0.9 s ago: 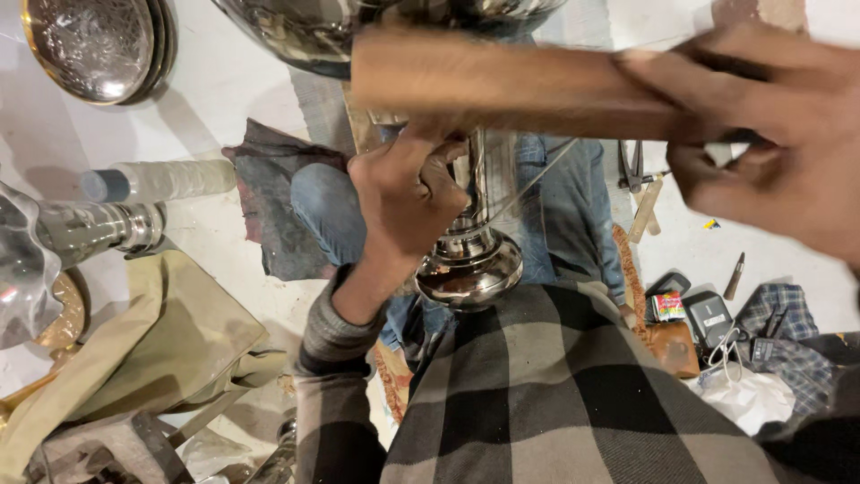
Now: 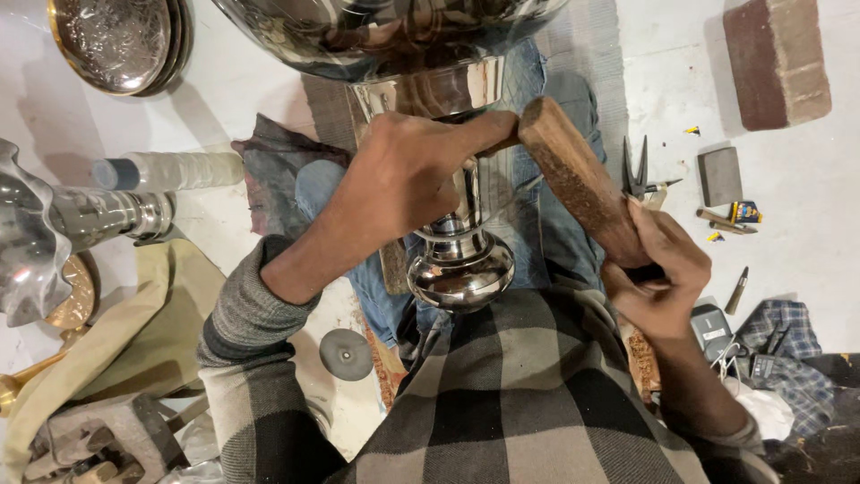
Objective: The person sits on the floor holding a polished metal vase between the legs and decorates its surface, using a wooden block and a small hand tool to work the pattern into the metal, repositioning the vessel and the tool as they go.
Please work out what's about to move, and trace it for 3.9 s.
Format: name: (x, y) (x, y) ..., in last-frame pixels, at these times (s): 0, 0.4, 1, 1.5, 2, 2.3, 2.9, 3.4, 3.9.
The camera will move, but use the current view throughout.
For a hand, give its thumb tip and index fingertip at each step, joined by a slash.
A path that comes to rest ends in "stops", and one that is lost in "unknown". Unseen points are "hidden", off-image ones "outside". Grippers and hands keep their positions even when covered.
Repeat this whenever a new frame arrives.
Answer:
wooden block mallet: (591, 191) (585, 226) (566, 122) (403, 54) (424, 121) (353, 87) (415, 118) (386, 108) (469, 117)
small metal chisel: hidden hidden (415, 143) (432, 133) (431, 141) (431, 147) hidden hidden hidden
left hand: (445, 162)/(507, 112) (462, 157)/(523, 149) (424, 142)/(412, 126) (423, 148)/(423, 120) (423, 156)/(425, 127) (421, 153)/(425, 130) (423, 162)/(405, 138) (423, 172)/(424, 155) (434, 191)/(433, 146)
right hand: (620, 263)/(640, 207) (580, 275)/(603, 248) (614, 211)/(628, 146) (615, 140)/(487, 72) (591, 135)/(436, 46) (566, 130)/(415, 25) (589, 143)/(459, 76) (582, 140)/(462, 85) (627, 131)/(539, 57)

